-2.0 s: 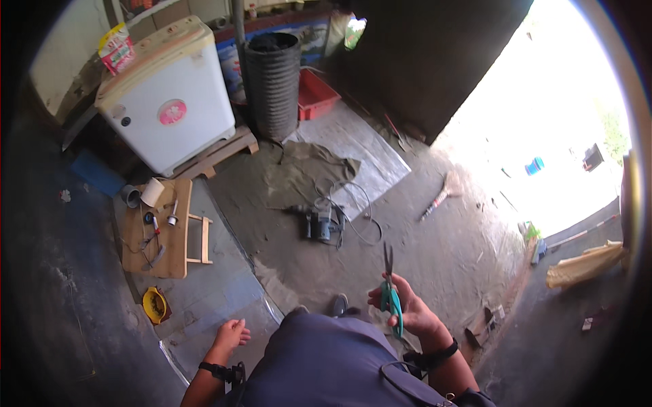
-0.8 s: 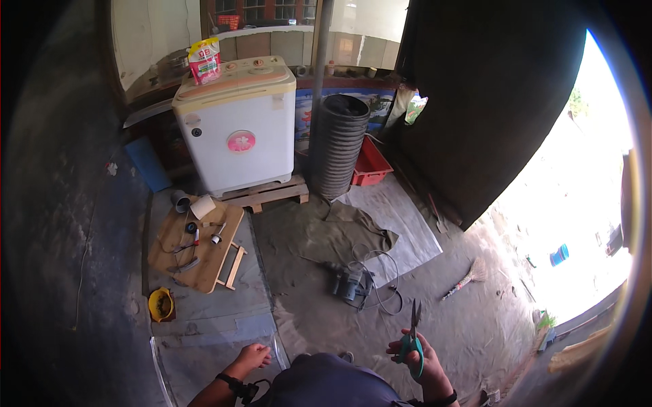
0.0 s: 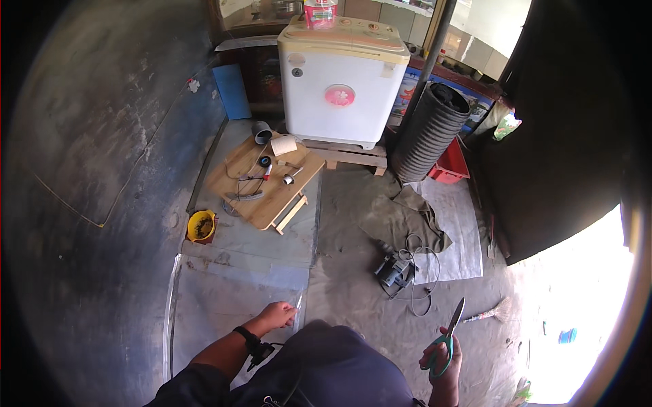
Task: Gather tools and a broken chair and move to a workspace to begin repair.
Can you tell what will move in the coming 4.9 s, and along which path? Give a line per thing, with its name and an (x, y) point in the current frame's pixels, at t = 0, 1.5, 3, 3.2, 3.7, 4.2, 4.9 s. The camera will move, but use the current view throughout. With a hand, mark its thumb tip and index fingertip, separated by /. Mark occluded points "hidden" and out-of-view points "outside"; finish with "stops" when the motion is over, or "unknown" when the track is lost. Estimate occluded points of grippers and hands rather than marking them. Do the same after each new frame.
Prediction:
teal-handled scissors: (447, 339) (374, 219) (368, 221) (366, 219) (365, 211) (394, 234) (467, 360)
black tape roll: (265, 161) (265, 161) (267, 164) (265, 161) (279, 154) (384, 215) (482, 352)
left hand: (295, 310)/(293, 313) (266, 180)/(263, 178) (269, 172)/(267, 168) (266, 167)/(264, 163) (274, 159)/(273, 160) (373, 220)/(374, 217) (472, 348)/(470, 348)
right hand: (443, 342)/(441, 331) (367, 216)/(368, 226) (360, 214)/(365, 230) (359, 213)/(364, 228) (355, 209)/(362, 216) (382, 233)/(395, 232) (461, 355)/(473, 358)

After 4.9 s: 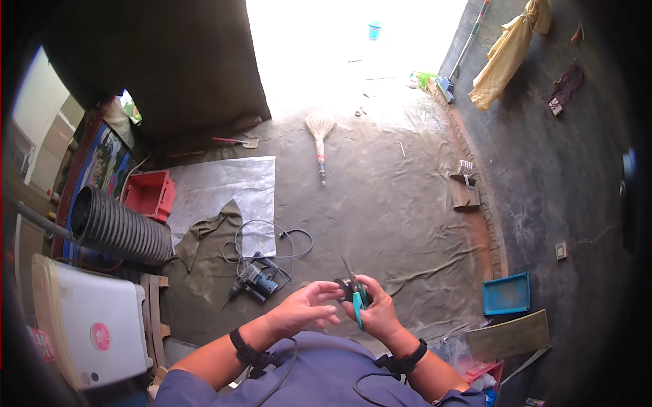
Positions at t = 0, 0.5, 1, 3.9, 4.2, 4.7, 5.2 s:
teal-handled scissors: (356, 292) (439, 231) (444, 180) (362, 118) (332, 68) (353, 48) (364, 36)
black tape roll: (344, 289) (430, 226) (437, 176) (376, 111) (342, 66) (357, 45) (365, 35)
left hand: (333, 308)/(339, 290) (290, 222)/(286, 221) (321, 155)/(315, 159) (439, 108)/(438, 111) (447, 137)/(446, 146) (395, 104)/(391, 114) (371, 83)/(369, 90)
right hand: (344, 307)/(355, 280) (430, 234)/(440, 224) (438, 180)/(444, 180) (369, 111)/(362, 125) (342, 68)/(329, 73) (359, 49)/(350, 51) (368, 38)/(362, 39)

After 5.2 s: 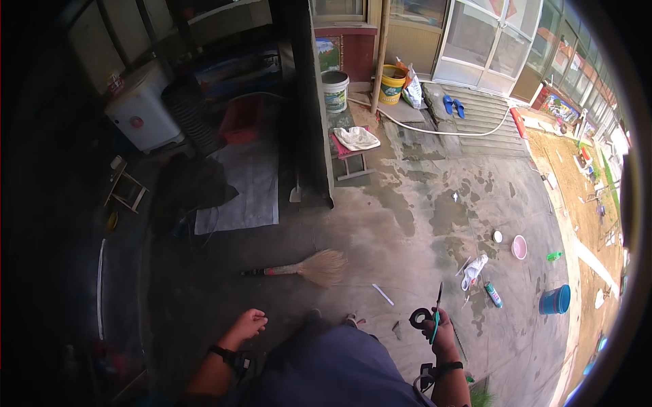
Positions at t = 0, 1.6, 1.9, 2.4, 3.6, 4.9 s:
teal-handled scissors: (436, 315) (422, 297) (421, 289) (395, 254) (413, 399) outside
black tape roll: (421, 318) (408, 305) (406, 303) (385, 278) (403, 395) (473, 406)
left hand: (267, 320)/(264, 316) (255, 323)/(256, 327) (252, 315)/(256, 321) (240, 324)/(246, 331) (308, 279)/(304, 284) (478, 313)/(469, 314)
right hand: (425, 325)/(433, 311) (414, 305)/(417, 295) (414, 303)/(418, 293) (397, 280)/(398, 268) (403, 399)/(413, 393) outside

